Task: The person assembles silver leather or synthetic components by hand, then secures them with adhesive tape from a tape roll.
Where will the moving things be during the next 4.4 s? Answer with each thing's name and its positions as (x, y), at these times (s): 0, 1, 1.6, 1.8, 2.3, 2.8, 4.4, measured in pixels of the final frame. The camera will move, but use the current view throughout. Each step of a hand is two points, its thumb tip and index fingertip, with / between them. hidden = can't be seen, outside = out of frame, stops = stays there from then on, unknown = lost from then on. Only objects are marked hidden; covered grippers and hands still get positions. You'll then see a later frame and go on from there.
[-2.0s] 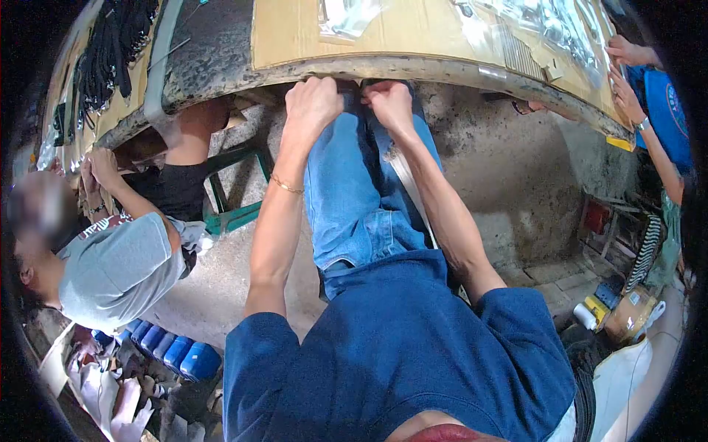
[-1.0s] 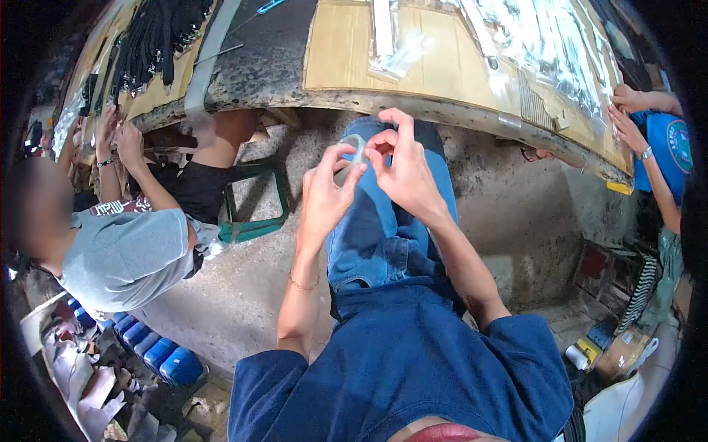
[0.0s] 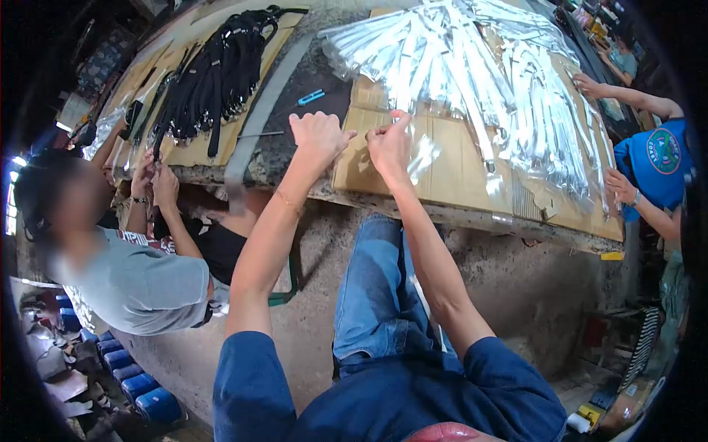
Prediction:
clear tape roll: (355, 182) (340, 122) stops
white suspenders in plastic sleeves: (420, 39) (420, 39) (426, 34) (430, 35) outside (634, 108) (618, 177)
left hand: (357, 134)/(329, 133) (388, 90)/(372, 86) (425, 28)/(414, 25) (430, 29)/(417, 24) outside unknown
right hand: (377, 132)/(395, 113) (436, 156)/(452, 137) (434, 157)/(453, 140) (433, 159)/(452, 140) (454, 162)/(477, 147) unknown

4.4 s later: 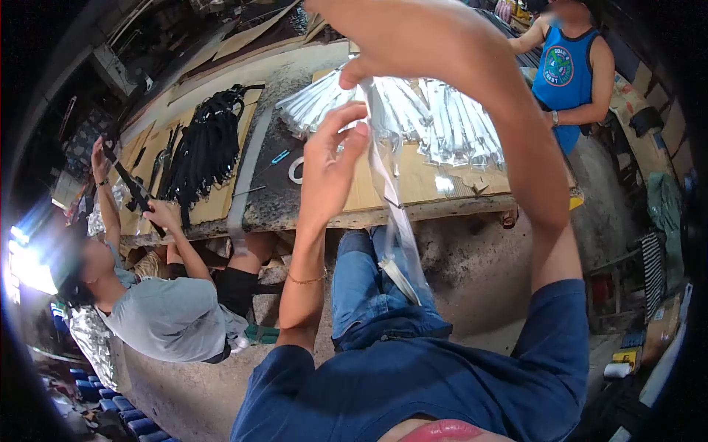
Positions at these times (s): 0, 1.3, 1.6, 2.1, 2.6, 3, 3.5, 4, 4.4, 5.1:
white suspenders in plastic sleeves: (381, 127) (354, 135) (378, 175) (392, 182) (408, 170) (402, 173) (402, 168) (400, 160) (393, 159) (384, 161)
left hand: (372, 134)/(361, 107) (350, 135)/(357, 123) (382, 166)/(390, 153) (392, 185)/(394, 185) (396, 195)/(389, 173) (379, 188)/(385, 184) (384, 185)/(387, 170) (377, 179)/(378, 172) (369, 180)/(369, 168) (362, 184)/(363, 175)
right hand: (357, 62)/(328, 4) outside (397, 142)/(394, 80) (425, 117)/(449, 77) (412, 168)/(428, 111) (406, 173)/(424, 115) (402, 162)/(423, 111) (402, 156)/(414, 112) (392, 163)/(406, 107) (384, 165)/(395, 111)

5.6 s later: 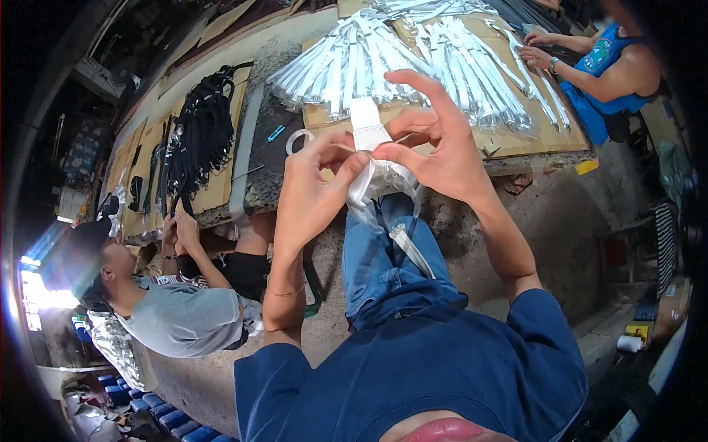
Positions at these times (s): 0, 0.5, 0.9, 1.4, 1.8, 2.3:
white suspenders in plastic sleeves: (372, 141) (382, 129) (385, 127) (382, 112) (376, 112) (368, 109)
left hand: (363, 155)/(354, 149) (366, 180)/(360, 159) (359, 196)/(340, 185) (380, 123)/(372, 119) (372, 119)/(365, 123) (365, 123)/(362, 127)
right hand: (379, 154)/(386, 78) (388, 147)/(394, 66) (391, 139)/(391, 56) (393, 118)/(397, 30) (394, 123)/(414, 38) (377, 121)/(389, 32)

